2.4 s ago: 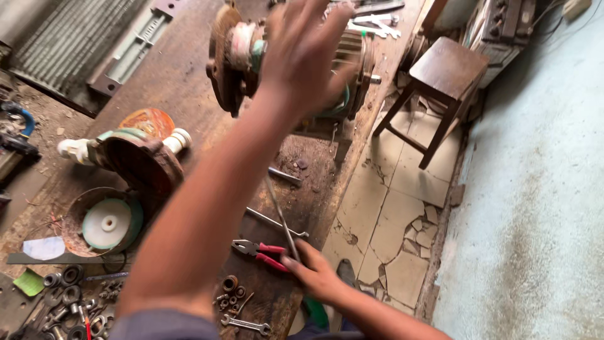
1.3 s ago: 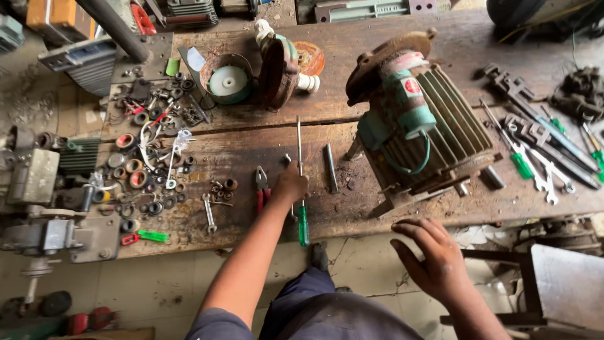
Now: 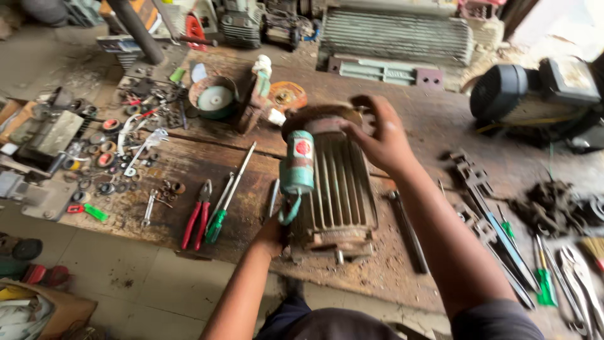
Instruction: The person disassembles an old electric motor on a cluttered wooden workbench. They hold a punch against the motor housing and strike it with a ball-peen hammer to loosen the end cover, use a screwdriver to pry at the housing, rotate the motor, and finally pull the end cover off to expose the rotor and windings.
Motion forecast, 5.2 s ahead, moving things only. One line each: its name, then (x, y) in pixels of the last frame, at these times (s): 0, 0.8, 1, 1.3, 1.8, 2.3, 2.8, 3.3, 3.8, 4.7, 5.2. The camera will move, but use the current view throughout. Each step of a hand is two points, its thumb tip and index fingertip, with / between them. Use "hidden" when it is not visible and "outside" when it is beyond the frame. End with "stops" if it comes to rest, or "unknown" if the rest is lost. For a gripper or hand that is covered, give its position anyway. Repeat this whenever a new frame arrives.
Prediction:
rusty electric motor with stand: (328, 184) (329, 174) (350, 183) (384, 193) (373, 214) (385, 225) (371, 208) (367, 214) (383, 202) stops
steel punch: (273, 198) (273, 198) (273, 198) (273, 198) (273, 198) (273, 198) (273, 198) (273, 198) (273, 198) (274, 197) (318, 212)
ball-peen hammer: (408, 231) (408, 231) (408, 231) (408, 231) (408, 231) (408, 231) (408, 231) (408, 231) (408, 231) (408, 231) (424, 260)
left hand: (295, 198)/(305, 193) (307, 203)/(317, 200) (316, 204)/(318, 200) (329, 198)/(328, 204) (314, 227)/(283, 214) (334, 239)/(299, 221) (317, 228)/(299, 224) (315, 238)/(287, 225) (340, 227)/(316, 208) (284, 207)/(270, 200) (327, 228)/(330, 220)
right hand: (342, 124)/(354, 98) (350, 106)/(363, 102) (384, 119)/(398, 114) (422, 131)/(430, 135) (398, 164)/(398, 162) (404, 181)/(399, 180) (370, 169)/(364, 169) (375, 172)/(369, 169) (406, 167)/(410, 160) (421, 257)/(434, 248) (419, 229)/(422, 216)

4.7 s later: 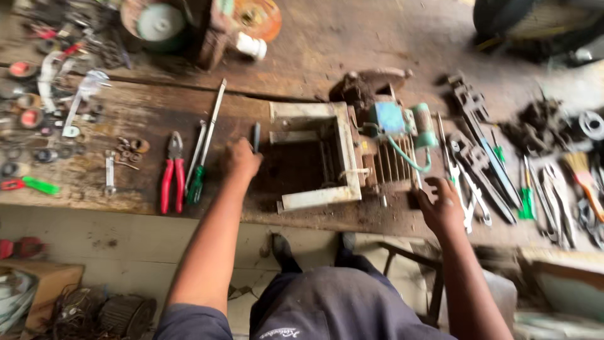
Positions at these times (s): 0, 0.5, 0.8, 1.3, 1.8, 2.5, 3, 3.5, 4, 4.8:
steel punch: (256, 142) (318, 157) (379, 154) (378, 147) (380, 133) (375, 138) stops
ball-peen hammer: (418, 181) (418, 191) (439, 172) (486, 166) (467, 137) (414, 85) (402, 65) (400, 81) (406, 84) (439, 21)
left hand: (267, 151)/(251, 145) (325, 173)/(326, 164) (370, 159)/(357, 156) (368, 159)/(360, 156) (380, 155)/(368, 145) (378, 162)/(365, 154) (380, 160)/(366, 157) (379, 160)/(364, 153) (380, 164)/(366, 155) (381, 164)/(367, 160)
right hand: (414, 188)/(427, 178) (412, 160)/(415, 147) (425, 179)/(427, 172) (477, 183)/(477, 178) (467, 158)/(466, 137) (428, 100)/(426, 101) (419, 78)/(413, 75) (416, 81)/(411, 84) (420, 78)/(415, 81) (438, 65)/(429, 72)

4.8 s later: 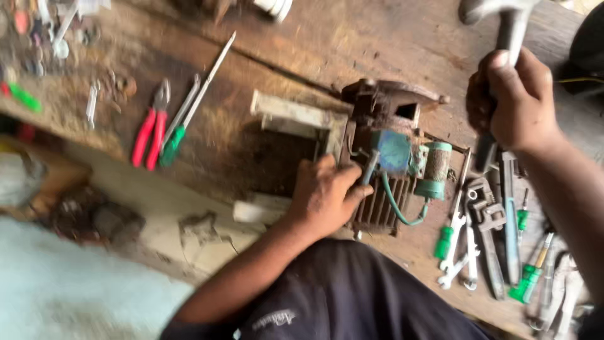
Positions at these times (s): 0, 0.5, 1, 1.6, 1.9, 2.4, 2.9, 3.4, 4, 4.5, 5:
steel punch: (369, 170) (369, 172) (357, 165) (365, 179) (365, 184) (358, 169) (367, 164) (369, 159) (361, 150) (369, 157) (370, 159)
ball-peen hammer: (508, 47) (469, 84) (543, 140) (505, 180) (500, 182) (500, 187) (501, 195) (499, 163) (447, 104) (451, 116) (435, 122)
left hand: (370, 195)/(356, 183) (372, 192)/(359, 180) (362, 181)/(354, 174) (367, 199)/(357, 181) (365, 205)/(355, 185) (362, 187)/(348, 183) (368, 187)/(355, 178) (368, 181)/(355, 172) (361, 174)/(346, 164) (372, 177)/(356, 174) (373, 183)/(358, 178)
right hand: (484, 103)/(471, 107) (473, 90)/(466, 92) (527, 154)/(520, 165) (485, 191)/(486, 186) (484, 198)/(480, 182) (482, 198)/(486, 181) (482, 210)/(488, 195) (484, 184)/(491, 169) (446, 129)/(448, 122) (452, 136)/(451, 133) (442, 143)/(442, 136)

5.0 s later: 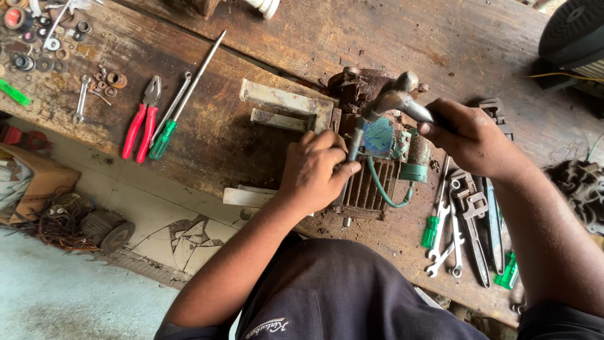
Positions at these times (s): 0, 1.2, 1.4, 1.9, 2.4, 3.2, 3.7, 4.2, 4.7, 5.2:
ball-peen hammer: (415, 110) (392, 89) (407, 65) (420, 72) (414, 61) (402, 98) (446, 47) (431, 54) (423, 77) (400, 107)
right hand: (422, 129)/(422, 124) (408, 96)/(402, 102) (416, 78)/(421, 96) (427, 68)/(413, 59) (419, 73)/(420, 59) (415, 111)/(411, 107) (442, 61)/(432, 79) (433, 70)/(428, 65) (437, 93)/(428, 76) (415, 122)/(428, 113)

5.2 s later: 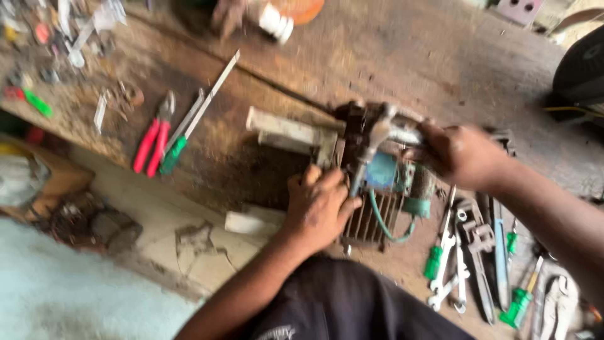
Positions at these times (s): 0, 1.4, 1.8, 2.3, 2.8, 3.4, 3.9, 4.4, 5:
ball-peen hammer: (408, 136) (407, 133) (452, 96) (402, 134) (425, 116) (401, 133) (398, 130) (403, 128) (441, 79)
right hand: (421, 152)/(436, 143) (427, 151)/(423, 133) (450, 122)/(443, 109) (417, 152)/(410, 123) (435, 131)/(425, 119) (422, 147)/(415, 121) (425, 145)/(416, 126) (425, 142)/(430, 147) (446, 94)/(434, 113)

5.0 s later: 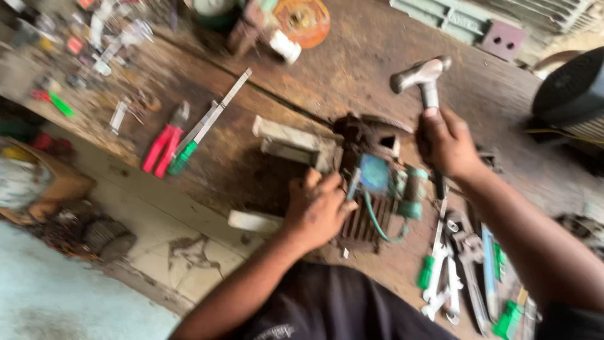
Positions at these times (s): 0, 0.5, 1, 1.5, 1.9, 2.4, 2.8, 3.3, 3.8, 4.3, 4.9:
ball-peen hammer: (429, 99) (423, 116) (401, 139) (381, 167) (433, 119) (374, 141) (348, 156) (364, 146) (401, 142) (420, 111) (403, 137)
right hand: (434, 113)/(424, 130) (420, 142)/(416, 126) (418, 146)/(413, 149) (401, 154)/(396, 148) (439, 134)/(430, 139) (372, 165)/(369, 143) (348, 179)/(351, 155) (366, 168)/(368, 157) (407, 156)/(407, 159) (410, 147)/(412, 133) (405, 152)/(407, 149)

